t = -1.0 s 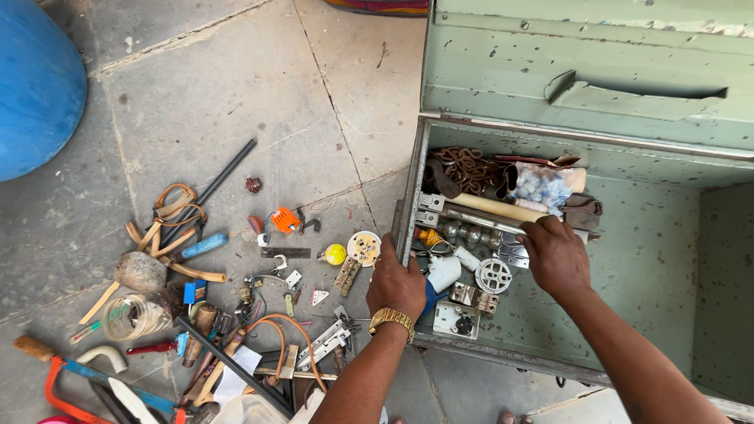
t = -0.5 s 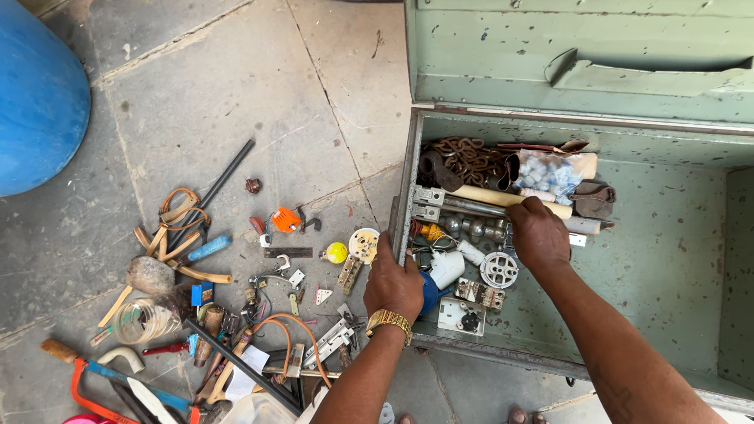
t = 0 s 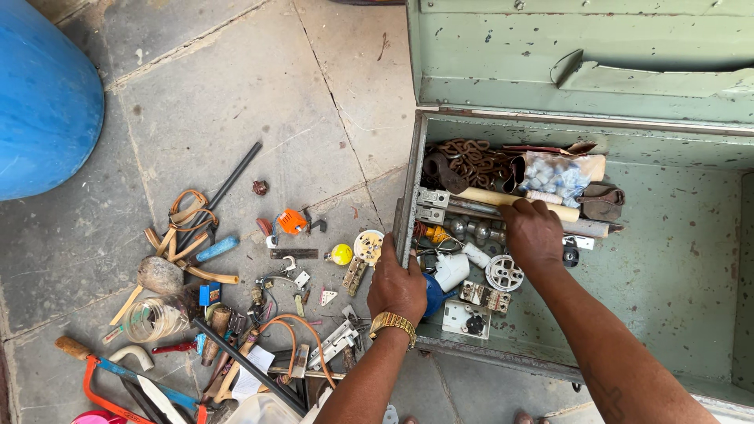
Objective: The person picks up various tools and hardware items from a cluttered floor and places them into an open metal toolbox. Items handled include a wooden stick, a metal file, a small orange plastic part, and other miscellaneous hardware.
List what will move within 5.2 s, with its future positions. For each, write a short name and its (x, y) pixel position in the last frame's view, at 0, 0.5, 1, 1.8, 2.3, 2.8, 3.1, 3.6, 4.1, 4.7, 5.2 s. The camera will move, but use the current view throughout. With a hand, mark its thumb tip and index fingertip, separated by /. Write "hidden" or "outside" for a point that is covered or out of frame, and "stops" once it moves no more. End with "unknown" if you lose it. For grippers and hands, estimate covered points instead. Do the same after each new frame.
small orange plastic part: (292, 221) (292, 221) (292, 221) (292, 221) (292, 221) (292, 221) (292, 221) (292, 221) (292, 221) (290, 222) (326, 211)
left hand: (412, 255)/(387, 234) (411, 253)/(386, 234) (412, 254)/(386, 236) (412, 256)/(386, 236) (419, 267)/(405, 255) (426, 268)/(409, 265) (426, 270)/(412, 262) (430, 276)/(406, 257) (367, 252)/(372, 232) (296, 234)/(285, 217) (321, 211)/(328, 201)
right hand: (513, 225)/(503, 211) (496, 220)/(489, 214) (496, 222)/(488, 216) (466, 213)/(468, 200) (359, 227)/(354, 214) (369, 243)/(365, 226) (370, 237)/(366, 226) (367, 228)/(375, 228) (367, 235)/(376, 229) (365, 235)/(370, 230) (346, 243)/(346, 218)

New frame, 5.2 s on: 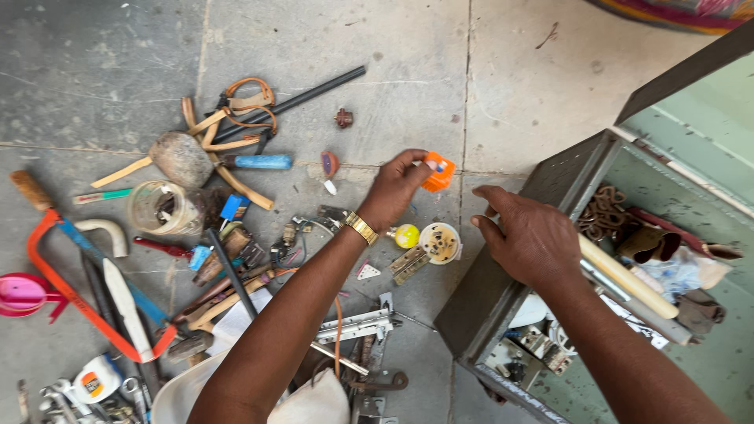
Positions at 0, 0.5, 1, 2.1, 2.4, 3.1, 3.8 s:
small orange plastic part: (437, 172) (467, 195) (466, 198) (470, 193) (470, 194) (465, 199) (466, 200)
left hand: (431, 170)/(433, 161) (467, 194)/(476, 173) (467, 198)/(474, 177) (466, 192)/(474, 177) (467, 202)/(472, 175) (465, 221)/(474, 181) (468, 220)/(473, 177)
right hand: (475, 221)/(482, 194) (484, 206)/(493, 188) (478, 213)/(488, 196) (491, 202)/(499, 199) (490, 203)/(498, 205) (492, 209)/(491, 204) (493, 210)/(491, 200)

